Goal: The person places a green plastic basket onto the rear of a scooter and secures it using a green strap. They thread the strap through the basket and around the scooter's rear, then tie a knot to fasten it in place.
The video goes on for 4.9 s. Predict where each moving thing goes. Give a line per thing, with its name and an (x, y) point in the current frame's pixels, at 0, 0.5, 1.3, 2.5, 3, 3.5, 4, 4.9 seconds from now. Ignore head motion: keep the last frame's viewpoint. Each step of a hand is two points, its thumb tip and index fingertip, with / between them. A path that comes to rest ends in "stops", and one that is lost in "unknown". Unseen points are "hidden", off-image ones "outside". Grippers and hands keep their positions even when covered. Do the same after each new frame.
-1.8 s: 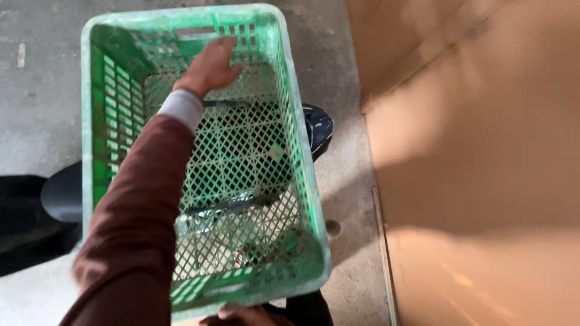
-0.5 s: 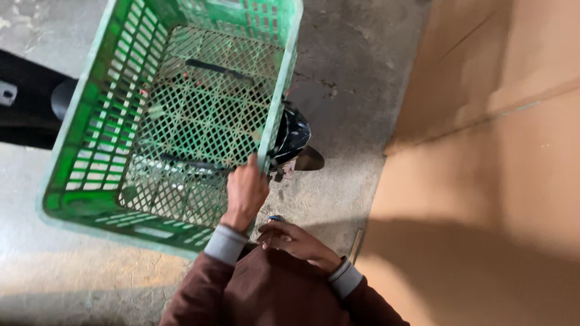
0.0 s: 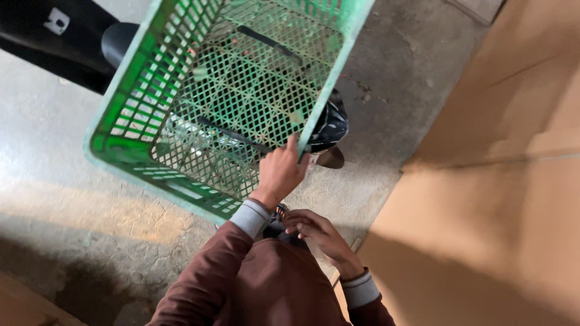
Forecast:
black rubber strap: hidden hidden hidden (299, 169) (314, 166) (312, 164) (307, 160) (301, 164)
left hand: (312, 154)/(297, 131) (168, 188)/(177, 190) (102, 257)/(120, 252) (293, 161)/(287, 143) (296, 162)/(302, 145) (301, 160)/(302, 141) (307, 152)/(290, 152) (300, 160)/(298, 143)
right hand: (297, 226)/(286, 213) (282, 247)/(283, 234) (313, 233)/(323, 226) (299, 167)/(297, 164) (317, 149)/(311, 145) (307, 150)/(304, 150) (340, 145)/(311, 139) (317, 146)/(314, 131)

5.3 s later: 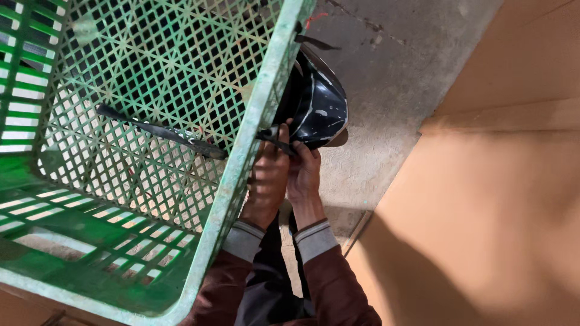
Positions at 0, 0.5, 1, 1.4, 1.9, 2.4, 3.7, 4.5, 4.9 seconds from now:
black rubber strap: (281, 146) (306, 149) (312, 152) (313, 150) (314, 147) (319, 141) (301, 137) (300, 141) (303, 136)
left hand: (278, 144)/(281, 115) (280, 154)/(281, 123) (296, 157)/(295, 130) (313, 182)/(319, 158) (292, 154)/(294, 124) (299, 135)/(288, 119) (283, 126)/(261, 133) (298, 156)/(287, 156) (287, 131)/(282, 135)
right hand: (293, 119)/(288, 102) (335, 134)/(343, 122) (280, 141)/(264, 116) (286, 141)/(286, 109) (288, 116)/(288, 124) (307, 102)/(309, 109) (293, 130)/(288, 135) (293, 106)/(286, 112) (292, 95)/(290, 109)

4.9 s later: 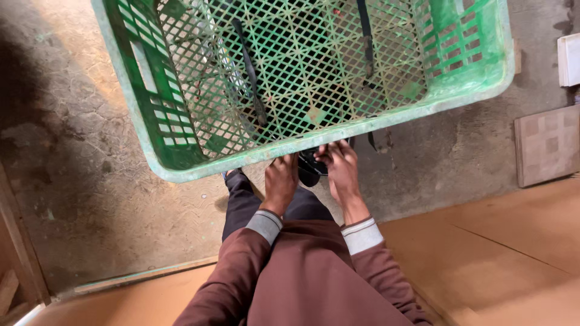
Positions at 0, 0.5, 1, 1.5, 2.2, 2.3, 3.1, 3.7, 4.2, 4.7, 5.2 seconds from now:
black rubber strap: (308, 158) (320, 153) (303, 174) (310, 195) (318, 180) (317, 178) (308, 172) (306, 173) (312, 182) hidden hidden
left hand: (301, 146)/(295, 144) (293, 151)/(293, 141) (285, 163)/(282, 159) (311, 195)/(316, 177) (324, 170)/(319, 158) (321, 166)/(317, 157) (319, 161)/(321, 155) (303, 184)/(309, 170) (305, 174)/(314, 177) (296, 180)/(297, 179) (295, 175)/(293, 167)
right hand: (330, 133)/(320, 138) (370, 146)/(368, 148) (311, 186)/(307, 193) (326, 199)/(323, 206) (314, 169)/(318, 166) (309, 167)/(312, 161) (324, 170)/(315, 158) (311, 168)/(308, 161) (326, 174)/(319, 165) (325, 182)/(316, 174) (321, 189)/(311, 174)

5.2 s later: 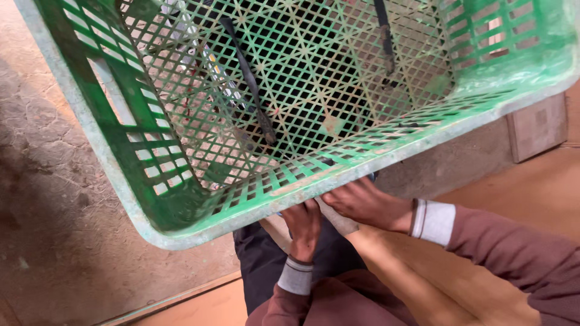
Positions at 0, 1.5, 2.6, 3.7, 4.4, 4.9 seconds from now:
black rubber strap: hidden hidden (301, 210) (300, 192) (298, 196) (304, 207)
left hand: (305, 189)/(301, 180) (305, 192)/(300, 179) (315, 238)/(311, 240) (299, 190)/(293, 176) (294, 181)/(292, 173) (304, 179)/(299, 170)
right hand: (336, 201)/(323, 186) (344, 189)/(330, 180) (304, 194)/(298, 204) (309, 200)/(306, 208) (305, 192)/(303, 204) (307, 215)/(305, 227)

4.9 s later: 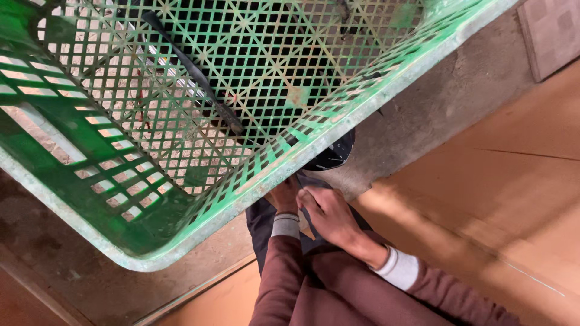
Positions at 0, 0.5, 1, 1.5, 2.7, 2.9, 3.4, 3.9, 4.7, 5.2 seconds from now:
black rubber strap: (298, 184) (304, 189) (296, 178) (292, 168) (312, 160) (315, 160) (312, 165) (311, 173) hidden hidden
left hand: (294, 156)/(287, 148) (298, 164)/(294, 160) (292, 166)/(279, 164) (285, 170)/(280, 162) (313, 162)/(308, 154) (318, 162)/(312, 155) (309, 167)/(305, 163) (305, 171)/(302, 168) (309, 182)/(297, 175) (309, 177)/(300, 170)
right hand: (301, 192)/(302, 202) (305, 201)/(307, 209) (289, 192)/(289, 175) (294, 175)/(294, 172) (316, 156)/(318, 147) (310, 144)/(310, 144) (309, 150)/(303, 139) (305, 164)/(300, 152) (325, 166)/(319, 159) (320, 167)/(305, 158)

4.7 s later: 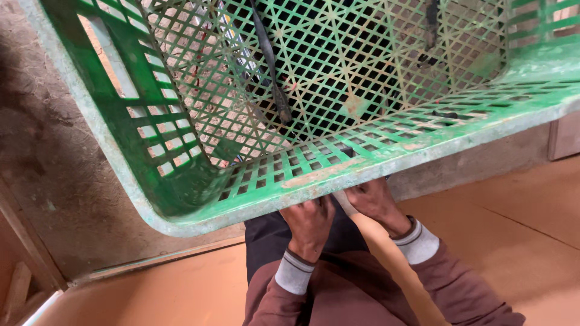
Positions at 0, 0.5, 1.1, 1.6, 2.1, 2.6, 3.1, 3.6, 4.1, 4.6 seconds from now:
black rubber strap: hidden hidden hidden (331, 184) (335, 181) (340, 178) (326, 178) (332, 184) (325, 183) (317, 171)
left hand: (323, 189)/(315, 179) (323, 184)/(316, 174) (325, 175)/(327, 176) (315, 175)/(316, 172) (309, 180)/(301, 176) (312, 176)/(313, 174) (320, 181)/(320, 182) (327, 178)/(310, 162) (316, 174)/(311, 166) (307, 164)/(304, 157)
right hand: (341, 178)/(338, 169) (339, 178)/(329, 164) (354, 171)/(356, 168) (335, 157)/(337, 170) (394, 216)/(391, 202) (329, 173)/(329, 165) (328, 176)/(330, 171) (330, 180)/(332, 168) (324, 190)/(327, 192) (310, 176)/(314, 176)

